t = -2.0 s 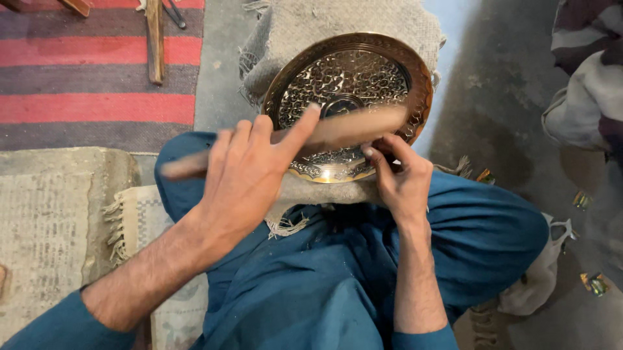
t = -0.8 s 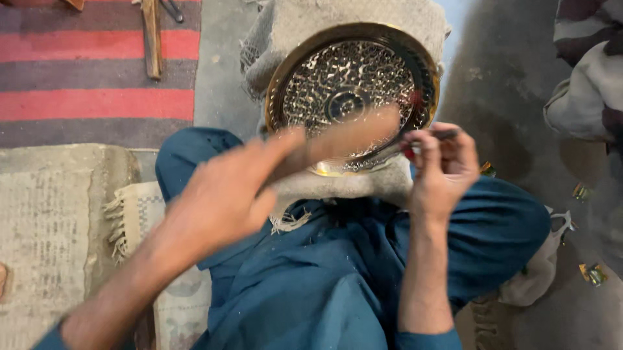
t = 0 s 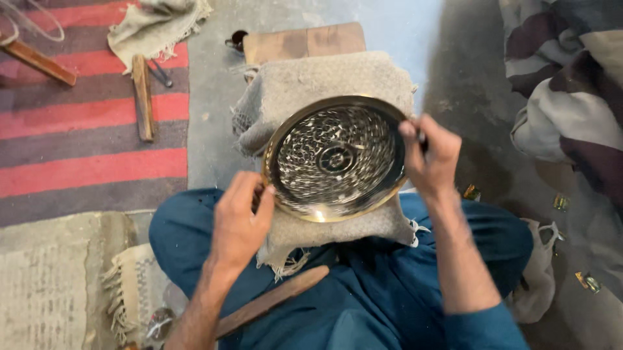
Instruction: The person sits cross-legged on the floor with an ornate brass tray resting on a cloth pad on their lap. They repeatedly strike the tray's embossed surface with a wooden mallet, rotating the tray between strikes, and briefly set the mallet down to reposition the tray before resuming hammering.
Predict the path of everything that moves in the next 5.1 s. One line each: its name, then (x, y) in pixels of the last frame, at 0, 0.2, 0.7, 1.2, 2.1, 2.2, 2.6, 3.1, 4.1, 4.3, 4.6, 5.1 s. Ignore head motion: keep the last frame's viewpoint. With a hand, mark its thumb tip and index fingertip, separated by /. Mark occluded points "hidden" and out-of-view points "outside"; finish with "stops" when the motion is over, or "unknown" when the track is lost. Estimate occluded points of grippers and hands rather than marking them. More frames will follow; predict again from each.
long tapered wooden mallet: (270, 300) (270, 300) (270, 300) (270, 300) (270, 300) (270, 300) (279, 285) (252, 238) (260, 208) (261, 207) (285, 203) (268, 209)
small metal chisel with red tip: (422, 139) (411, 177) hidden hidden (371, 192) (366, 193) (353, 190) (353, 193) (349, 198) (348, 199) (354, 191) (356, 190)
left hand: (272, 185)/(264, 183) (260, 161)/(257, 151) (264, 162)/(265, 151) (269, 179)/(263, 155) (266, 193)/(261, 179) (261, 200)/(257, 198) (283, 299)/(282, 275) (250, 254)/(257, 215) (258, 201)/(303, 165) (263, 196)/(306, 163) (272, 198)/(304, 153) (261, 195)/(305, 161)
right hand: (404, 125)/(410, 134) (398, 158)/(403, 173) (370, 112)/(403, 90) (461, 88)/(466, 116) (360, 199)/(368, 188) (356, 200)/(363, 189) (348, 200)/(354, 185) (348, 199)/(354, 186) (346, 196)/(352, 189) (346, 197)/(352, 188) stops

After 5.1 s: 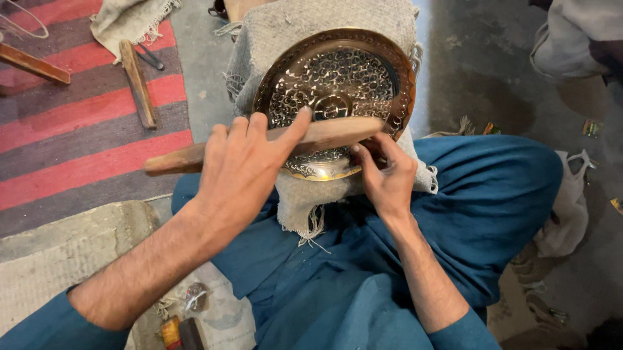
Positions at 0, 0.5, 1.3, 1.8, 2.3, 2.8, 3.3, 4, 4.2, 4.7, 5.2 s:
long tapered wooden mallet: (268, 146) (295, 136) (284, 148) (299, 129) (278, 144) (286, 137) (299, 133) (320, 115) (278, 145) (296, 144) (286, 150)
left hand: (265, 151)/(305, 107) (282, 158)/(306, 94) (274, 166)/(293, 115) (288, 165)/(300, 94) (268, 156)/(310, 107) (268, 155)/(307, 102) (283, 156)/(308, 99) (288, 153)/(309, 83) (266, 160)/(300, 107) (280, 175)/(291, 113) (270, 164)/(307, 110)
right hand: (356, 146)/(363, 132) (359, 144)/(368, 129) (361, 144)/(369, 128) (359, 144)/(368, 130) (358, 144)/(365, 129) (359, 143)/(367, 128) (359, 143)/(367, 128) (362, 143)/(367, 130) (369, 138)/(375, 122) (363, 142)/(369, 125) (361, 139)/(369, 122)

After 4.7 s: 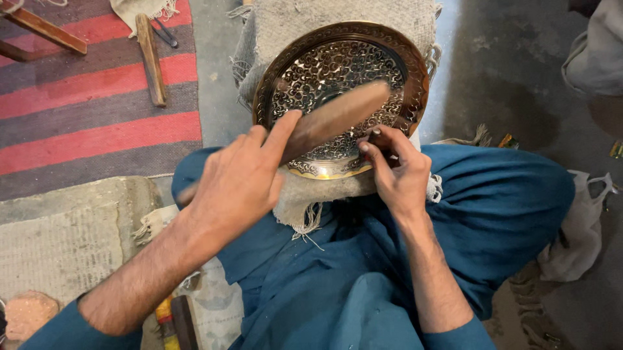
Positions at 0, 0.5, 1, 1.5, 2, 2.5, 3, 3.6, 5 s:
long tapered wooden mallet: (284, 145) (271, 150) (292, 137) (282, 141) (302, 130) (286, 148) (298, 134) (277, 154) (306, 127)
left hand: (273, 171)/(290, 108) (264, 158)/(306, 108) (280, 160)/(302, 97) (270, 156)/(308, 103) (288, 162)/(305, 91) (273, 171)/(301, 111) (287, 171)/(306, 100) (272, 159)/(311, 112) (282, 156)/(310, 89)

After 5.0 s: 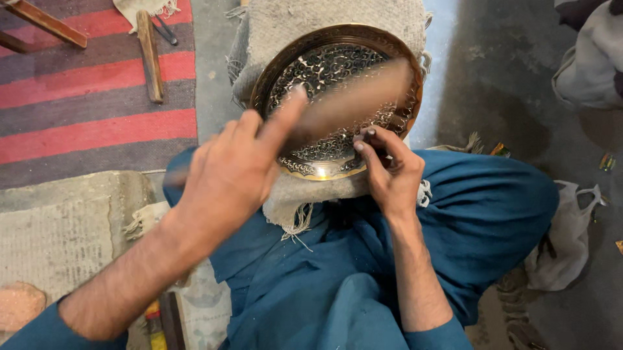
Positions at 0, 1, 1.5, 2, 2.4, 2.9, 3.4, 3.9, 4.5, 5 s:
long tapered wooden mallet: (292, 127) (285, 146) (269, 157) (284, 145) (264, 155) (300, 127) (297, 163) (302, 139) (298, 142) (274, 160)
left hand: (269, 155)/(296, 91) (277, 168)/(304, 112) (265, 163)/(299, 114) (267, 162)/(296, 106) (262, 160)/(296, 110) (283, 162)/(302, 91) (286, 190)/(298, 122) (286, 174)/(300, 107) (287, 175)/(299, 108) (271, 170)/(304, 116)

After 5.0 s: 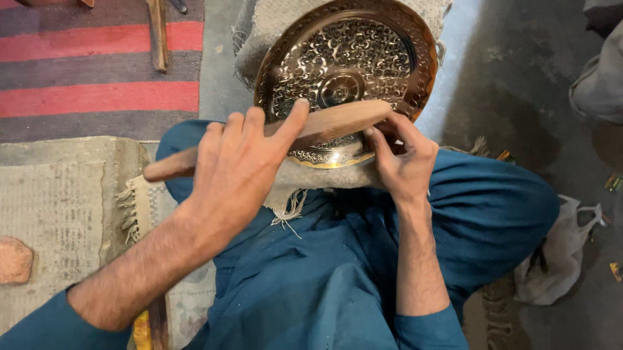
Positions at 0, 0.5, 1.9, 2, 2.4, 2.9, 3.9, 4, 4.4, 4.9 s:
long tapered wooden mallet: (271, 141) (295, 126) (280, 128) (317, 101) (265, 205) (257, 238) stops
small metal chisel with red tip: (375, 119) (376, 120) (377, 119) (377, 119) (444, 124) (453, 45) (441, 94) (442, 93) (460, 155) (407, 178)
left hand: (263, 149)/(301, 95) (275, 147)/(299, 83) (275, 132)/(319, 79) (293, 142)/(308, 63) (252, 226)/(281, 179) (252, 171)/(249, 157) (255, 98)/(255, 85) (253, 101)/(245, 78) (336, 196)/(344, 165) (291, 222)/(298, 182)
right hand: (371, 129)/(379, 111) (369, 129)/(379, 111) (373, 128)/(380, 117) (372, 128)/(380, 112) (447, 120)/(455, 113) (425, 35)/(430, 36) (424, 61)/(428, 83) (427, 65)/(429, 81) (456, 154)/(461, 147) (415, 174)/(424, 160)

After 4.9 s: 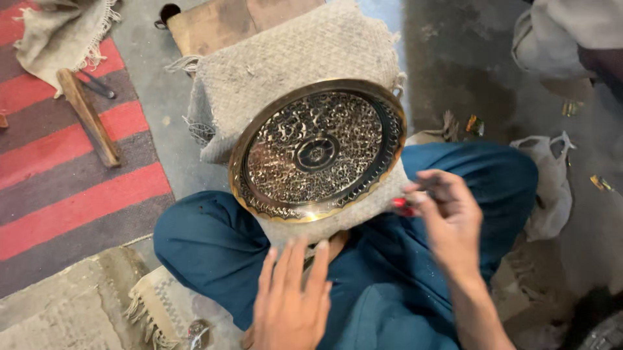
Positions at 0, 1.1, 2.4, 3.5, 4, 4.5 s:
long tapered wooden mallet: (300, 282) (267, 277) (274, 211) (254, 213) (251, 217) (278, 223)
small metal chisel with red tip: (413, 199) (350, 177) (351, 186) hidden hidden (361, 182)
left hand: (326, 289)/(319, 252) (281, 296)/(271, 242) (252, 228)/(280, 167) (250, 225)/(273, 165) (252, 224)/(287, 164) (271, 247)/(279, 183)
right hand: (419, 193)/(422, 177) (348, 189)/(350, 173) (344, 188)/(347, 174) (345, 188)/(349, 173) (350, 185)/(353, 177) (355, 183)/(358, 171)

